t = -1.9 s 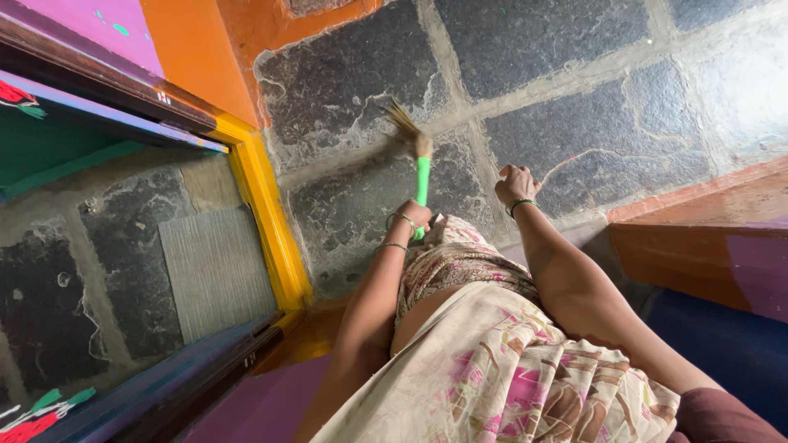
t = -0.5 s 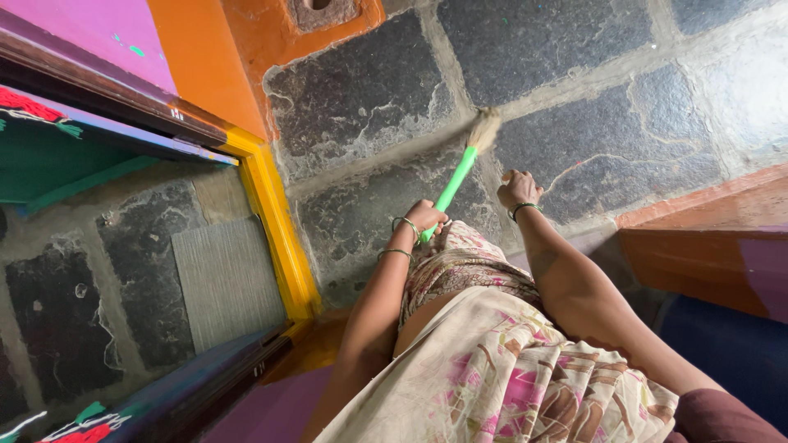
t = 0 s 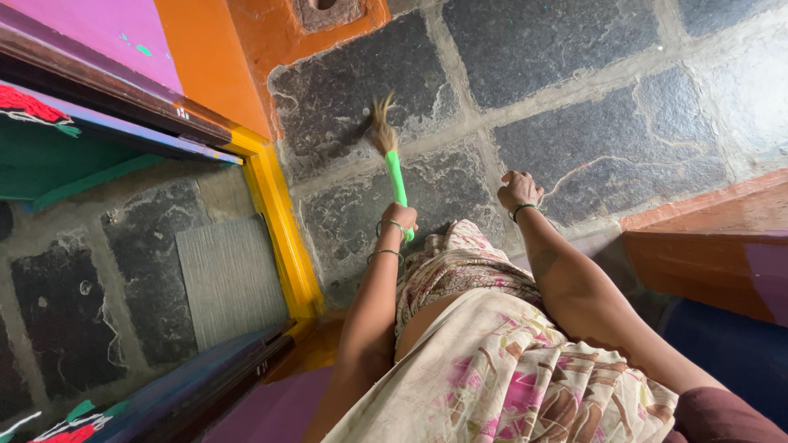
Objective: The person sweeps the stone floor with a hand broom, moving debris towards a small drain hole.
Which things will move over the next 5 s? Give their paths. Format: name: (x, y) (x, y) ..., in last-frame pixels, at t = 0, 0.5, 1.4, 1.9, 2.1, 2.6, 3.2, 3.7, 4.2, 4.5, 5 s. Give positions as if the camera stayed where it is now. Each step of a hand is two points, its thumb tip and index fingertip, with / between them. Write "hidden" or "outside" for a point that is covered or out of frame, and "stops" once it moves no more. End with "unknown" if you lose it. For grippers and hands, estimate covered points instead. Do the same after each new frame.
grass broom with green handle: (392, 155) (465, 160) (363, 172) (401, 102) (360, 84) (359, 141) (354, 90) (358, 110) (412, 49) (330, 49) (381, 65)
left hand: (408, 214)/(407, 215) (444, 225)/(443, 227) (381, 222)/(381, 226) (385, 178)/(382, 179) (362, 163)/(362, 165) (357, 192)/(359, 194) (352, 163)/(352, 164) (367, 161)/(362, 165) (376, 139)/(379, 128) (345, 123)/(346, 127) (365, 118)/(368, 119)
right hand: (508, 192)/(504, 180) (502, 190)/(497, 178) (454, 171)/(450, 160) (457, 155)/(452, 142) (456, 154)/(451, 138) (448, 145)/(445, 130) (436, 125)/(431, 112) (442, 100)/(437, 87) (434, 91)/(428, 78) (444, 89)/(439, 76) (442, 78)/(438, 64)

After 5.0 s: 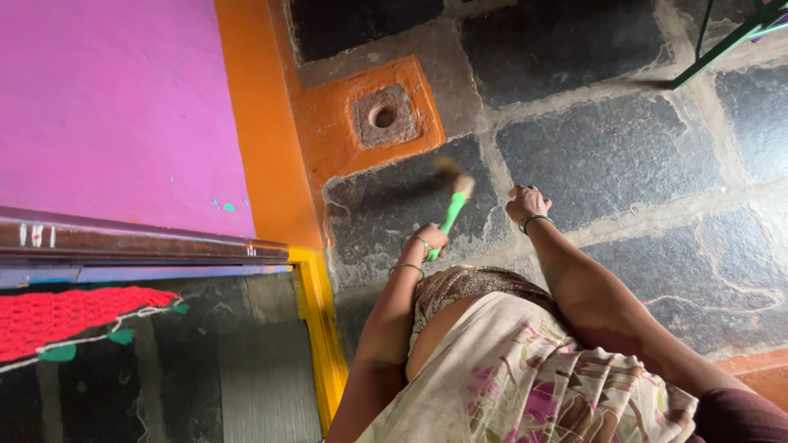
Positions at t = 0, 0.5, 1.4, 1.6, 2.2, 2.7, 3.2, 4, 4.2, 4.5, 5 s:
grass broom with green handle: (458, 197) (443, 129) (488, 151) (468, 138) (480, 187) (447, 139) (469, 187) (412, 161) (440, 180) (479, 161) (412, 150)
left hand: (444, 243)/(445, 243) (430, 193)/(428, 192) (452, 205)/(449, 205) (444, 202)/(442, 200) (452, 231)/(450, 231) (436, 206)/(434, 202) (449, 228)/(448, 229) (418, 211)/(416, 211) (433, 225)/(433, 223) (449, 217)/(447, 216) (417, 207)/(416, 205)

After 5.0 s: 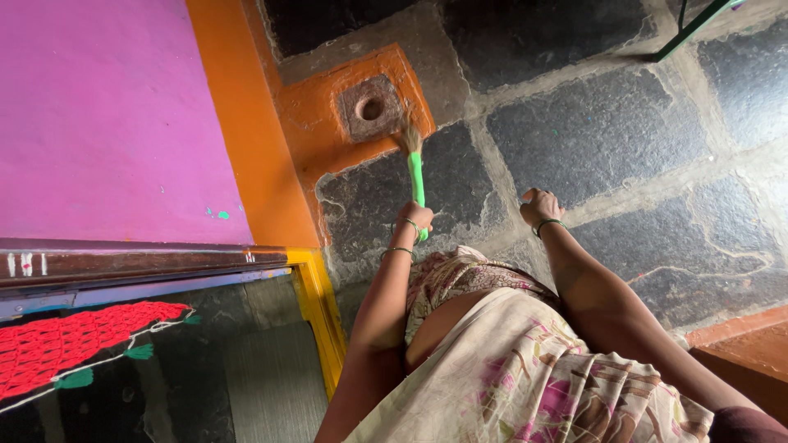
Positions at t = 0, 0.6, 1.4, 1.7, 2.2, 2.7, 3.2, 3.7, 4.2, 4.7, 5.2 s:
grass broom with green handle: (415, 158) (487, 162) (461, 180) (470, 130) (434, 169) (454, 128) (420, 141) (468, 120) (395, 114) (487, 130) (401, 109)
left hand: (425, 215)/(422, 212) (451, 221)/(450, 219) (444, 224)/(442, 225) (441, 202)/(442, 194) (431, 215)/(431, 218) (432, 193)/(429, 190) (422, 194)/(422, 198) (437, 183)/(434, 179) (404, 164)/(402, 166) (446, 181)/(443, 180) (405, 172)/(405, 174)
right hand: (528, 207)/(524, 195) (527, 206)/(522, 194) (517, 204)/(515, 192) (521, 208)/(518, 196) (519, 193)/(515, 180) (512, 168)/(506, 154) (518, 165)/(514, 153) (519, 166)/(514, 153) (518, 164)/(515, 152) (525, 173)/(521, 158) (518, 172)/(515, 159)

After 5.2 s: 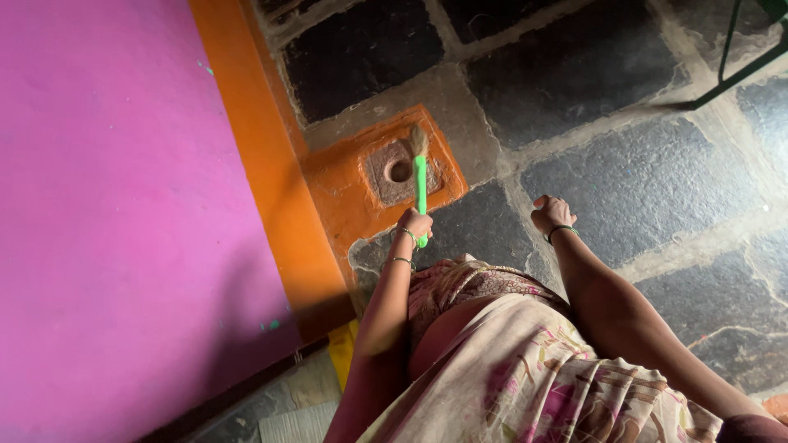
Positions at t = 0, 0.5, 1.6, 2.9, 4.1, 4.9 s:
grass broom with green handle: (420, 161) (463, 223) (477, 254) (526, 288) (526, 286) (523, 301)
left hand: (426, 221)/(427, 222) (455, 277)/(454, 279) (467, 306)/(466, 307) (508, 348)/(506, 346) (511, 354)/(508, 351) (514, 367)/(512, 364)
right hand: (539, 215)/(535, 202) (534, 242)/(528, 230) (549, 283)/(544, 271) (589, 335)/(584, 321) (592, 349)/(587, 337) (586, 349)/(580, 336)

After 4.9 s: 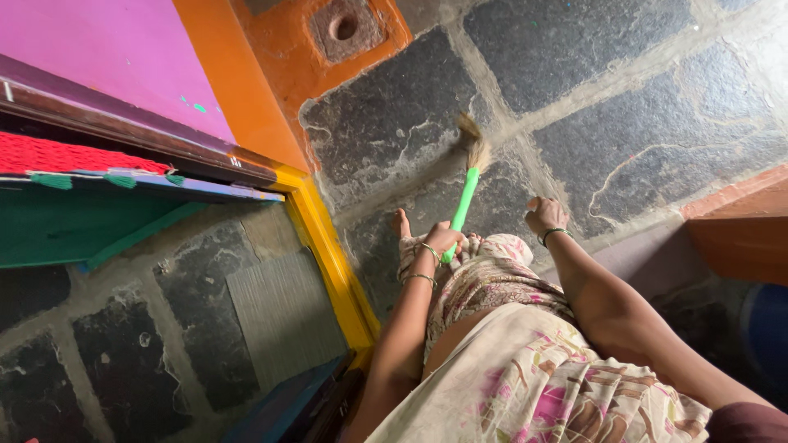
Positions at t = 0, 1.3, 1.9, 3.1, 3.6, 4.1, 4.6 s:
grass broom with green handle: (473, 172) (498, 141) (459, 174) (485, 172) (528, 121) (462, 194) (545, 137)
left hand: (462, 236)/(461, 235) (471, 224)/(470, 208) (460, 234)/(456, 237) (483, 201)/(488, 194) (435, 247)/(458, 217) (389, 260)/(424, 209) (408, 264)/(445, 210)
right hand: (532, 215)/(528, 204) (545, 213)/(542, 204) (547, 217)/(544, 206) (496, 218)/(498, 198) (517, 203)/(517, 178) (513, 231)/(508, 228) (577, 234)/(561, 219)

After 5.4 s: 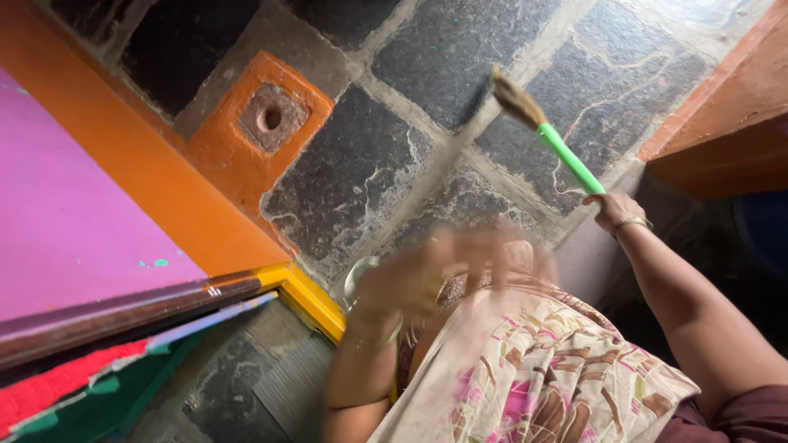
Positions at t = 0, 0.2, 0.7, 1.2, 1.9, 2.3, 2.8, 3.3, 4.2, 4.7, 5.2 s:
grass broom with green handle: (544, 129) (587, 151) (549, 224) (452, 135) (441, 179) (466, 94) (433, 174) (481, 91) (422, 131) (381, 96) (395, 136)
left hand: (487, 254)/(502, 211) (488, 190)/(487, 162) (466, 242)/(472, 220) (471, 231)/(486, 188) (495, 239)/(518, 207) (491, 195)/(512, 150) (499, 189)/(507, 145) (507, 192)/(511, 140) (462, 203)/(473, 151) (428, 187)/(449, 137) (421, 184)/(442, 138)
right hand: (608, 215)/(583, 202) (618, 264)/(600, 241) (514, 247)/(519, 248) (482, 206)/(482, 201) (491, 234)/(506, 189) (480, 181)/(464, 157) (485, 183)/(477, 171) (499, 150)/(502, 148) (463, 168)/(467, 156) (433, 164)/(436, 159) (457, 169)/(445, 169)

